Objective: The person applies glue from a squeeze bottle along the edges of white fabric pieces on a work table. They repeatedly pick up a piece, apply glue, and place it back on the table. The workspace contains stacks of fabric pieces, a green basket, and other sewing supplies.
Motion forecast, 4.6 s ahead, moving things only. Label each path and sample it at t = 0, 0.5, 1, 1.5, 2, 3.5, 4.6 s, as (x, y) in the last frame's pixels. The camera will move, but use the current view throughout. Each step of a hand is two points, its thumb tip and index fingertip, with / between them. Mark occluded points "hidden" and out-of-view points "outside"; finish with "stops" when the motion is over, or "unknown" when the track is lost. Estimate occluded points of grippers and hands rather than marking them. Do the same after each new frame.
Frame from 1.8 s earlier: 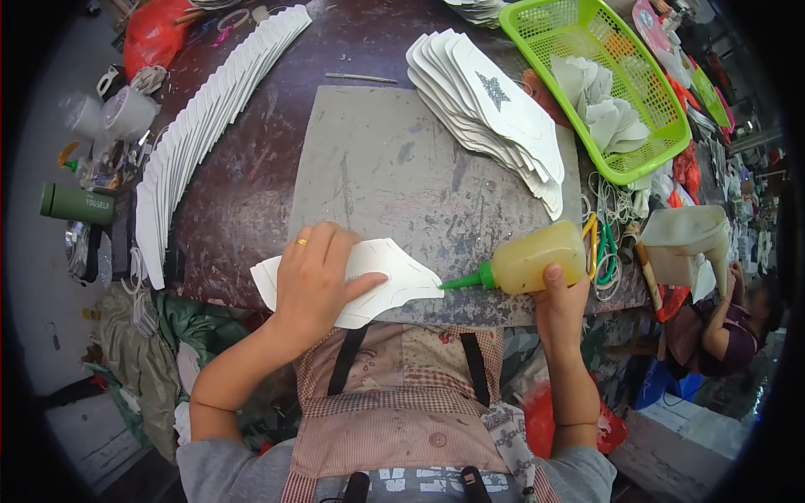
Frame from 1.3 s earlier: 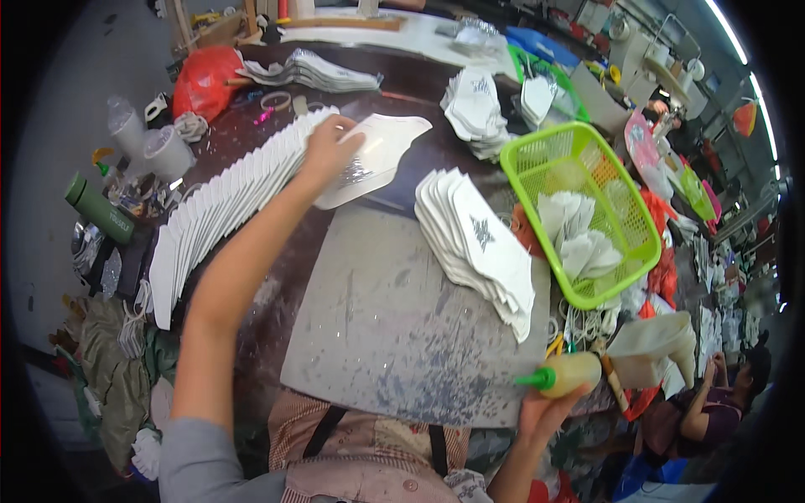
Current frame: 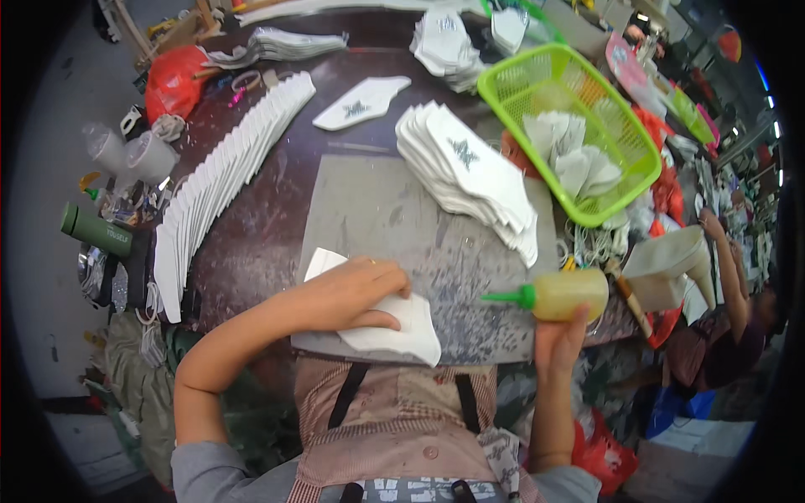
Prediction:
glue squeeze bottle with green nozzle: (566, 296) (513, 277) (513, 294) (522, 341) (525, 320) (582, 294) (566, 295)
white fabric piece with star: (377, 314) (382, 309) (381, 310) (374, 316) (372, 318) (362, 107) (362, 107)
white fabric piece with star: (477, 167) (477, 167) (477, 167) (477, 167) (477, 167) (496, 169) (378, 316)
left hand: (401, 327)/(408, 293) (392, 333)/(402, 298) (393, 333)/(402, 297) (390, 333)/(389, 297) (388, 334)/(381, 298) (498, 183)/(510, 148) (388, 319)/(401, 294)
right hand: (589, 307)/(577, 279) (527, 275)/(518, 265) (526, 293)/(520, 280) (538, 343)/(533, 322) (539, 320)/(535, 303) (605, 305)/(588, 279) (588, 306)/(573, 276)

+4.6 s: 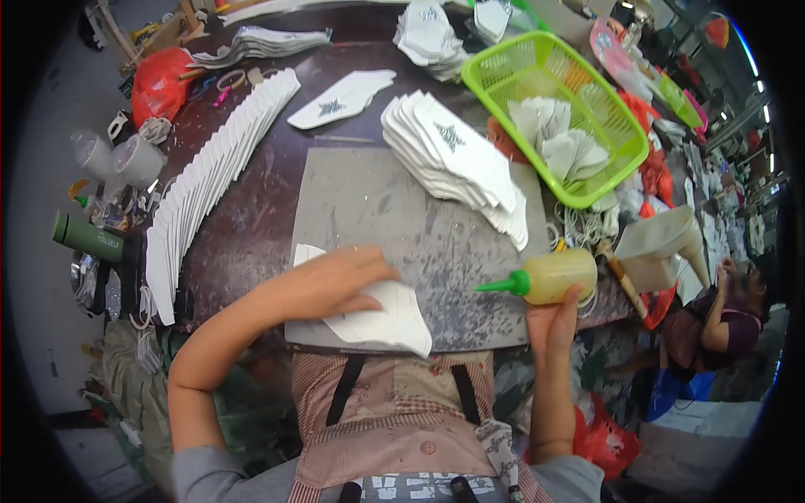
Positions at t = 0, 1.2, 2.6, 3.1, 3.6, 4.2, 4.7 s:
glue squeeze bottle with green nozzle: (556, 277) (498, 291) (479, 259) (529, 279) (560, 283) (557, 276) (539, 281)
white fabric piece with star: (367, 306) (366, 300) (355, 309) (347, 279) (345, 105) (334, 106) (334, 106)
white fabric piece with star: (464, 150) (464, 150) (464, 150) (464, 150) (464, 150) (469, 154) (366, 324)
left hand: (378, 309)/(390, 283) (376, 307)/(386, 277) (365, 308)/(364, 280) (349, 273)/(343, 244) (340, 105)/(330, 85) (474, 161)/(479, 136) (366, 317)/(377, 297)
right hand: (579, 286)/(561, 258) (508, 292)/(504, 275) (487, 258)/(489, 241) (552, 281)/(544, 255) (586, 292)/(564, 264) (584, 285)/(563, 258) (566, 288)/(545, 261)

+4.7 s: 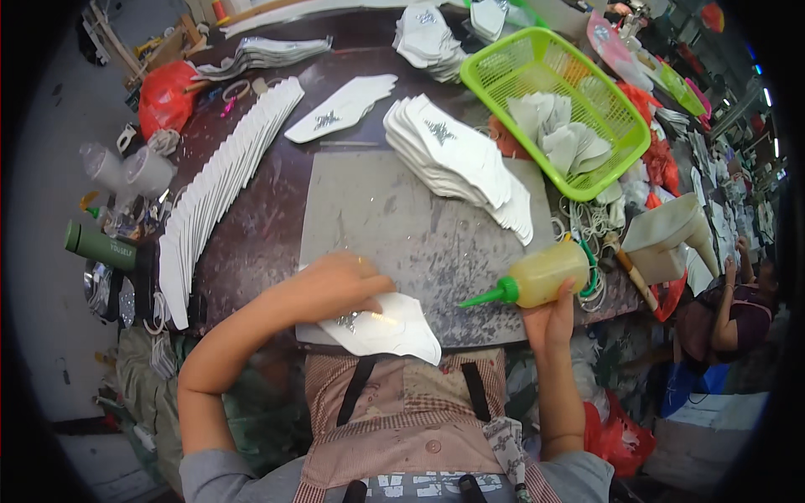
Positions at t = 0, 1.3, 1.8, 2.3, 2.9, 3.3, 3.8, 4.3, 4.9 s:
glue squeeze bottle with green nozzle: (546, 274) (495, 266) (517, 305) (516, 298) (560, 269) (568, 269) (567, 259) (582, 271) (492, 247)
white fabric piece with star: (375, 321) (365, 301) (362, 310) (362, 308) (332, 112) (338, 114) stops
white fabric piece with star: (458, 147) (458, 147) (458, 147) (458, 147) (458, 147) (458, 147) (463, 154) (425, 249) (369, 297)
left hand: (375, 314)/(385, 294) (381, 319)/(384, 286) (376, 323)/(377, 284) (376, 322)/(377, 280) (325, 102)/(321, 94) (449, 119)/(454, 101) (482, 168)/(476, 136) (445, 246)/(433, 210) (393, 317)/(391, 275)
right hand: (572, 279)/(551, 253) (503, 262)/(500, 250) (532, 307)/(525, 289) (529, 299)/(522, 282) (586, 279)/(567, 251) (591, 278)/(573, 254) (591, 266)/(571, 243) (607, 280)/(586, 254) (504, 241)/(495, 235)

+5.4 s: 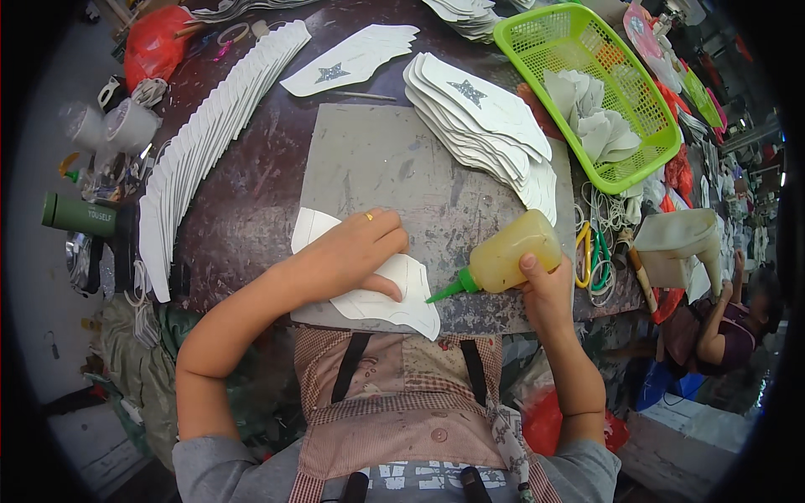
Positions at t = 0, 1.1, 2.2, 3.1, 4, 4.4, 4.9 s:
glue squeeze bottle with green nozzle: (513, 253) (534, 288) (579, 263) (516, 234) (514, 254) (528, 298) (530, 277)
white fabric piece with star: (372, 277) (360, 294) (332, 71) stops
white fabric piece with star: (485, 104) (485, 104) (487, 107) (368, 274) (367, 273) (362, 283) (362, 283)
left hand: (396, 300)/(397, 252) (382, 294)/(371, 263) (505, 122)/(495, 95) (381, 287)/(395, 246) (383, 290)/(396, 246) (375, 290)/(372, 247) (377, 288)/(370, 244)
right hand: (524, 252)/(516, 235) (557, 292)/(546, 267) (605, 276)/(586, 246) (538, 238)/(526, 220) (527, 255)/(519, 238) (544, 304)/(534, 278) (544, 280)/(538, 261)

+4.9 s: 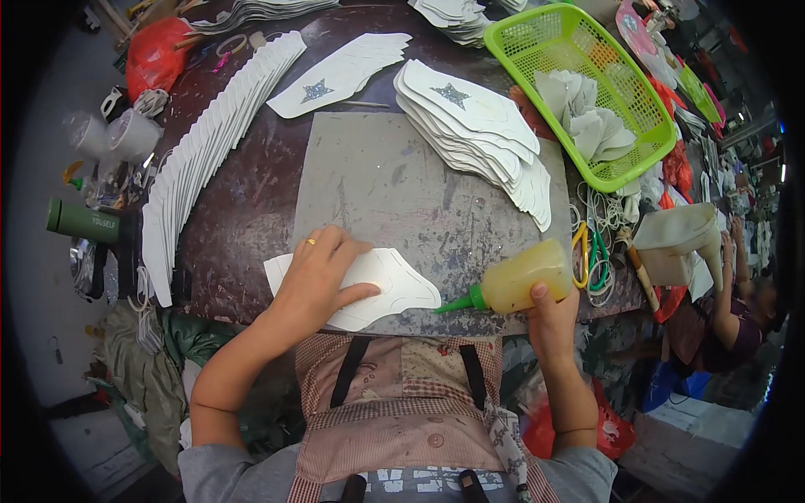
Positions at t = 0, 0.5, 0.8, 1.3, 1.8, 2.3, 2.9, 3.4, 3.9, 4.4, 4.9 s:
glue squeeze bottle with green nozzle: (525, 278) (584, 267) (586, 261) (584, 261) (588, 262) (508, 233) (506, 253) (511, 303) (526, 270) (583, 259) (586, 259)
white fabric piece with star: (357, 287) (333, 84) (321, 84) (323, 86) (323, 86) (323, 86) (323, 86) (323, 86) (323, 86) (323, 86) hidden
white fabric piece with star: (470, 104) (470, 104) (470, 104) (477, 112) (402, 266) (364, 273) (363, 273) (362, 279) (354, 288) (353, 197) (320, 88)
left hand: (372, 292)/(364, 249) (317, 57)/(323, 53) (320, 64)/(312, 53) (494, 132)/(483, 89) (409, 251)/(428, 208) (382, 288)/(387, 241) (383, 286)/(386, 238) (379, 286)/(377, 243) (371, 289)/(357, 254) (326, 175)/(320, 156) (335, 67)/(329, 53)
right hand: (539, 281)/(533, 262) (609, 280)/(591, 248) (610, 274)/(589, 243) (609, 274)/(588, 242) (610, 274)/(590, 243) (524, 229)/(513, 220) (518, 251)/(511, 235) (526, 310)/(523, 282) (540, 274)/(532, 255) (607, 270)/(589, 244) (610, 272)/(593, 244)

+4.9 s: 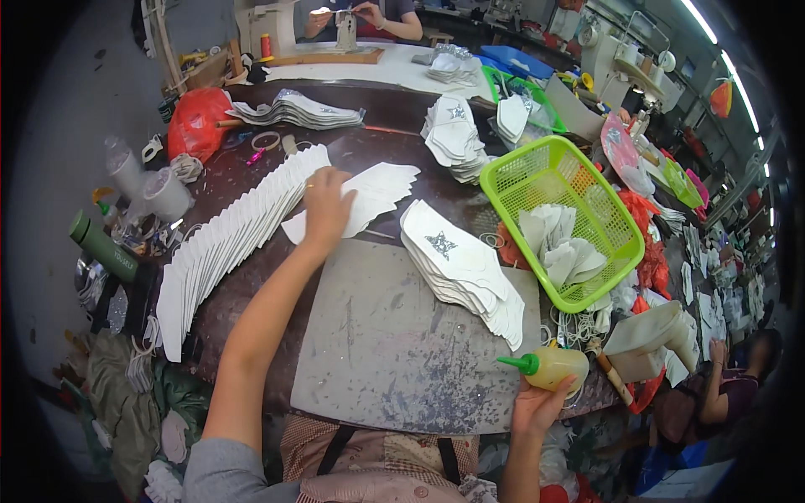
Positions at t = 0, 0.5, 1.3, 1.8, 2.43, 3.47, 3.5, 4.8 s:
glue squeeze bottle with green nozzle: (555, 368) (555, 363) (484, 351) (484, 365) (496, 413) (547, 370) (547, 370) (506, 368)
white fabric piece with star: (455, 254) (455, 254) (365, 383) (363, 381) (360, 387) (325, 217) (329, 216) (326, 229)
white fabric piece with star: hidden hidden (449, 251) (449, 251) (449, 251) (449, 251) (449, 251) (363, 377)
left hand: (354, 193)/(351, 180) (468, 248)/(469, 228) (378, 390)/(390, 360) (381, 391)/(389, 363) (373, 390)/(378, 362) (326, 201)/(325, 193) (327, 198)/(326, 189) (372, 387)/(385, 356)
right hand: (575, 378)/(563, 355) (575, 373)/(561, 347) (495, 351)/(490, 339) (493, 364)/(490, 350) (509, 418)/(507, 395) (568, 381)/(558, 355) (567, 380)/(558, 354) (525, 372)/(524, 347)

